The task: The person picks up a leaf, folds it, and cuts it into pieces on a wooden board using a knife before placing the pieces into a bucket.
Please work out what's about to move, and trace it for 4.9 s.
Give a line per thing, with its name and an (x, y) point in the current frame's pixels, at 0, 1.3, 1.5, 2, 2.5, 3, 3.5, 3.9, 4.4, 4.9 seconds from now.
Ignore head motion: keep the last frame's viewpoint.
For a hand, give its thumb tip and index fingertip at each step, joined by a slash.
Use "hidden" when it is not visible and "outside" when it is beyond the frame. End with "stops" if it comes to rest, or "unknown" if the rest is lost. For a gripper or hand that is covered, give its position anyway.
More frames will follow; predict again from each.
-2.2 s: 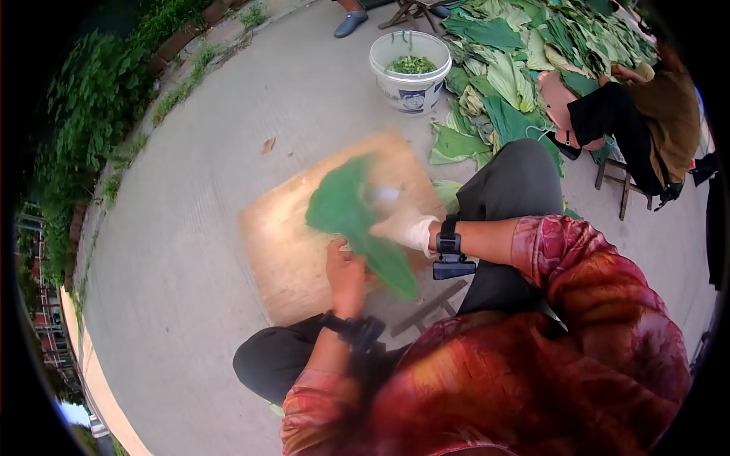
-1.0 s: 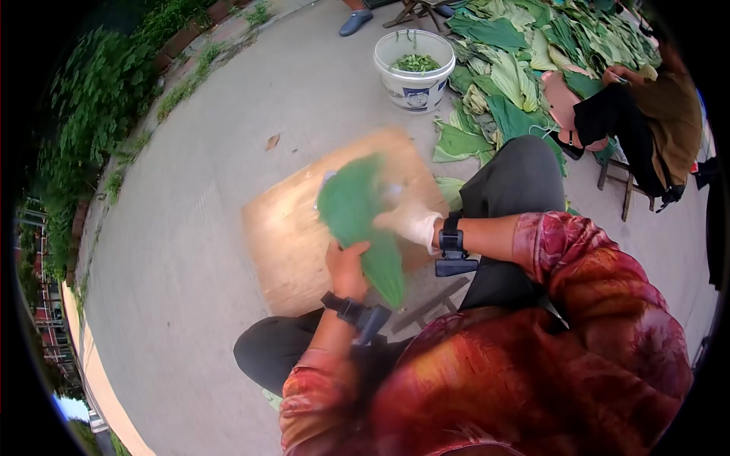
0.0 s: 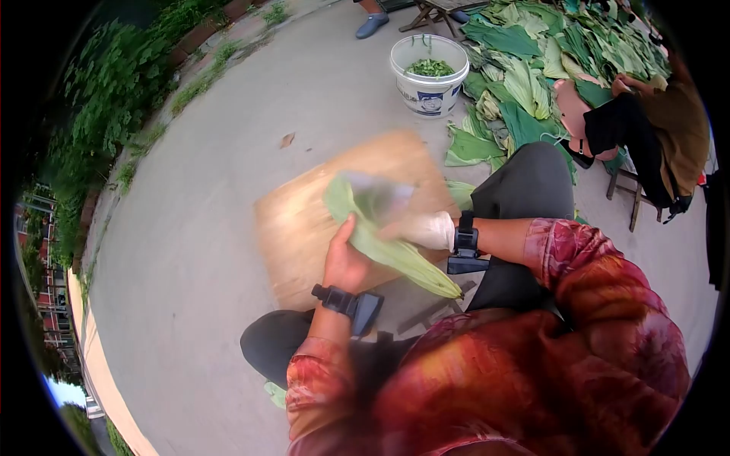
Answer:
large green lotus leaf: (382, 242) (341, 216) (338, 223) (336, 222) (320, 221) (332, 221) (339, 215) (340, 216) (329, 214) (340, 217)
left hand: (353, 218)/(360, 207) (306, 198)/(314, 183) (303, 194)/(322, 178) (308, 194)/(316, 183) (279, 199)/(291, 185) (286, 192)/(302, 176) (316, 197)/(331, 182) (305, 202)/(314, 185) (287, 194)/(298, 180) (312, 190)/(323, 175)
right hand: (380, 237)/(373, 235) (356, 212)/(336, 181) (361, 219)/(339, 205) (354, 219)/(336, 195) (359, 233)/(346, 220) (353, 227)/(350, 237) (361, 226)/(350, 216) (367, 228)/(363, 219) (369, 241)/(360, 241) (362, 216)/(357, 239)

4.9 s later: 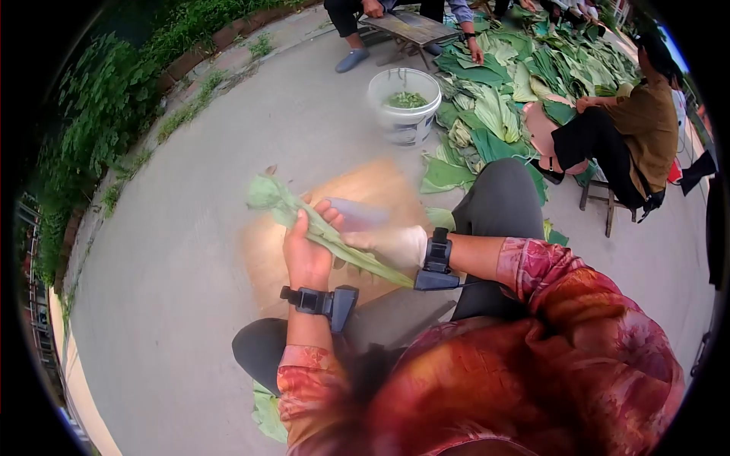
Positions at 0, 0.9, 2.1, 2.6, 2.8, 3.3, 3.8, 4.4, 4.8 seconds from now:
large green lotus leaf: (325, 236) (343, 225) (371, 221) (369, 231) (370, 230) (334, 212) (328, 229) (323, 227) (316, 239)
left hand: (299, 211)/(308, 199) (347, 217)/(344, 200) (367, 227)/(359, 192) (362, 213)/(374, 210) (361, 213)/(371, 210) (318, 205)/(327, 198) (289, 201)/(305, 193) (293, 207)/(314, 209) (276, 216)/(294, 223)
right hand: (346, 234)/(341, 256) (348, 192)/(341, 202) (362, 171)/(359, 176) (359, 172)/(359, 170) (359, 165)/(357, 165) (335, 216)/(334, 206) (335, 232)/(327, 217) (338, 240)/(327, 225) (352, 250)/(334, 240)

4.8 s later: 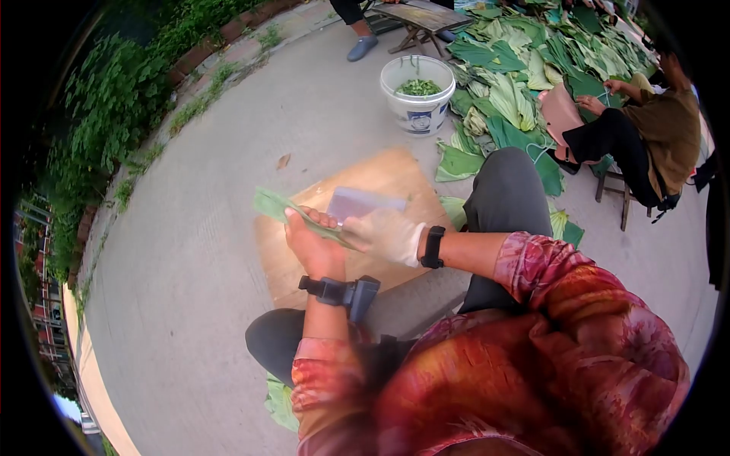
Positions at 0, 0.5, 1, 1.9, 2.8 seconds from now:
large green lotus leaf: (328, 231) (326, 235) (319, 237) (384, 200) (347, 214)
left hand: (287, 210)/(306, 216) (277, 211)/(297, 215) (274, 215)/(292, 215) (389, 202)/(389, 201) (334, 192)/(357, 205)
right hand: (365, 242)/(346, 232) (351, 254)/(356, 235) (355, 254)/(356, 243) (390, 168)/(378, 162) (380, 167)/(362, 160)

